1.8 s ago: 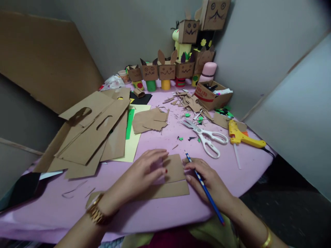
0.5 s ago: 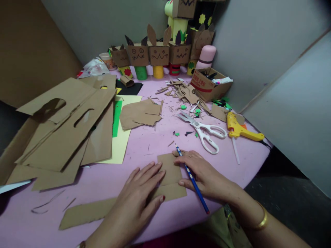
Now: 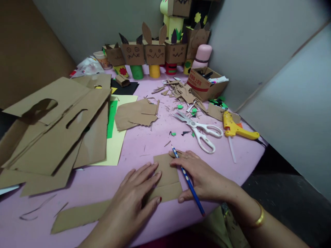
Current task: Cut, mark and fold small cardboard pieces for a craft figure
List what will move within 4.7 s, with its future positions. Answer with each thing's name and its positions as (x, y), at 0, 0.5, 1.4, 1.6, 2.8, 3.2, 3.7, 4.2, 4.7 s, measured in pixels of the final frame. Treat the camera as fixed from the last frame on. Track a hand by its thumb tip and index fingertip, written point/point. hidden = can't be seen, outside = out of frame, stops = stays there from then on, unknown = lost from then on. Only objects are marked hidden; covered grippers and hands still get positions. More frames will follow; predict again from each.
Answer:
long cardboard strip: (110, 209) (111, 210) (108, 211) (109, 211) (111, 207) (110, 208) (110, 208) (111, 208) (101, 212)
left hand: (156, 195)/(162, 173) (156, 195)/(164, 176) (156, 195)/(164, 175) (156, 195)/(163, 174) (158, 193)/(169, 178) (160, 194)/(171, 185) (160, 194)/(171, 185) (160, 195)/(171, 185) (153, 192)/(164, 177)
right hand: (179, 207)/(170, 166) (178, 203)/(169, 166) (178, 202)/(169, 165) (177, 203)/(170, 165) (178, 180)/(169, 162) (176, 180)/(169, 162) (181, 182)/(171, 161) (178, 184)/(170, 161) (174, 188)/(169, 162)

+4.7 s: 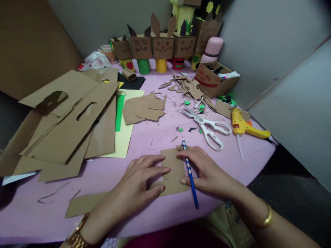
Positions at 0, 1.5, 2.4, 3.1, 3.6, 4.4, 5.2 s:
blue pencil: (190, 174) (196, 211) (207, 207) (186, 171) (190, 163) (191, 126) (199, 127)
small cardboard rectangle: (172, 163) (172, 164) (172, 164) (171, 166) (174, 166) (160, 107) (164, 109)
long cardboard strip: (111, 200) (109, 201) (110, 201) (111, 204) (134, 202) (134, 202) hidden
left hand: (160, 184)/(170, 170) (161, 185)/(170, 171) (161, 186)/(171, 171) (157, 188)/(161, 159) (150, 179)/(156, 157) (153, 109)/(152, 110) (154, 116)/(159, 126)
right hand: (181, 181)/(176, 156) (179, 197)/(175, 204) (186, 188)/(180, 191) (177, 167)/(175, 155) (183, 163)/(184, 155) (183, 109)/(186, 110) (181, 108)/(180, 117)

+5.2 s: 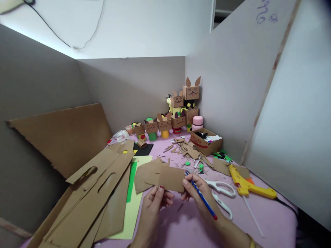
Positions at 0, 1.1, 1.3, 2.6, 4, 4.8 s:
blue pencil: (201, 195) (203, 196) (202, 195) (206, 195) (203, 198) (210, 197)
small cardboard rectangle: (172, 179) (171, 185) (171, 185) (170, 182) (155, 173) (171, 178)
left hand: (164, 186)/(169, 194) (168, 190)/(168, 187) (167, 189)/(167, 187) (164, 187)/(163, 186) (151, 183)/(152, 183) (163, 194)/(157, 175)
right hand: (183, 179)/(184, 185) (183, 179)/(183, 184) (183, 179)/(182, 184) (186, 179)/(182, 186) (179, 184)/(178, 190) (182, 181)/(183, 191)

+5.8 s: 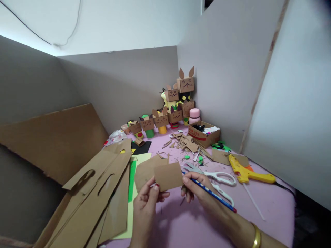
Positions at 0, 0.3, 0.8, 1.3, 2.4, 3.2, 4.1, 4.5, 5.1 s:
blue pencil: (209, 192) (208, 191) (209, 189) (208, 189) (208, 189) (208, 192) (207, 194) (207, 195) (206, 198)
small cardboard rectangle: (169, 176) (168, 178) (170, 180) (170, 180) (166, 179) (168, 179) (182, 200) (160, 174) (153, 175)
left hand: (158, 184)/(156, 175) (158, 183)/(153, 174) (161, 185)/(155, 173) (164, 187)/(154, 173) (160, 186)/(153, 180) (158, 186)/(154, 181) (177, 200)/(177, 204) (162, 185)/(161, 187) (159, 185)/(158, 186)
right hand: (182, 177)/(182, 187) (182, 178)/(181, 186) (184, 176)/(183, 184) (184, 176)/(182, 184) (183, 175)/(182, 181) (182, 181)/(182, 183) (180, 183)/(177, 186) (179, 184)/(176, 187) (179, 187)/(176, 190)

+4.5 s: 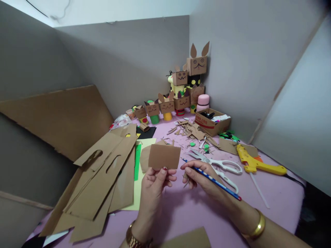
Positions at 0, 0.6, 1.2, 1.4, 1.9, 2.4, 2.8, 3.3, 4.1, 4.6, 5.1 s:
blue pencil: (212, 180) (211, 182) (214, 178) (214, 178) (216, 178) (219, 174) (214, 169) (209, 175) (207, 184) (221, 237) (228, 247)
small cardboard rectangle: (164, 157) (158, 158) (175, 165) (175, 164) (176, 163) (178, 160) (181, 174) (183, 195) (187, 213) stops
long cardboard strip: (181, 240) (181, 240) (181, 240) (181, 240) (181, 240) (181, 240) (181, 240) (181, 240) (181, 240) outside (147, 239)
left hand: (167, 167)/(165, 170) (164, 167)/(163, 168) (163, 167)/(176, 171) (163, 166)/(172, 170) (166, 167)/(172, 169) (171, 169)/(169, 166) (170, 178)/(173, 178) (174, 193)/(172, 183) (178, 236)/(178, 214) outside/(183, 216) outside/(189, 236)
right hand: (184, 168)/(180, 170) (184, 170)/(180, 173) (184, 167)/(186, 176) (184, 166)/(186, 174) (187, 163)/(187, 170) (192, 158)/(190, 170) (190, 167)/(187, 162) (188, 170)/(184, 167) (188, 178)/(185, 175) outside/(199, 216) (212, 247)/(206, 238)

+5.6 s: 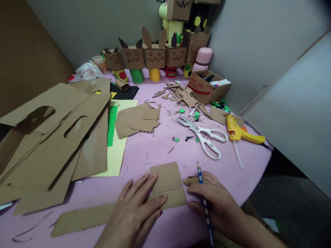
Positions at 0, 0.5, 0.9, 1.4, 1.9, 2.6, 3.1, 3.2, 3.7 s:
blue pencil: (205, 204) (199, 201) (200, 200) (204, 208) (210, 208) (207, 205) (189, 194) (188, 195) (192, 195)
left hand: (155, 208)/(166, 197) (156, 209)/(164, 187) (153, 206)/(170, 192) stops
right hand: (191, 201)/(187, 195) (186, 199)/(181, 189) (187, 197)/(179, 187) (195, 202)/(184, 197) (198, 200)/(186, 191) (194, 191)/(191, 192) (192, 183)/(187, 177) (192, 185)/(185, 178) (181, 198)/(182, 178)

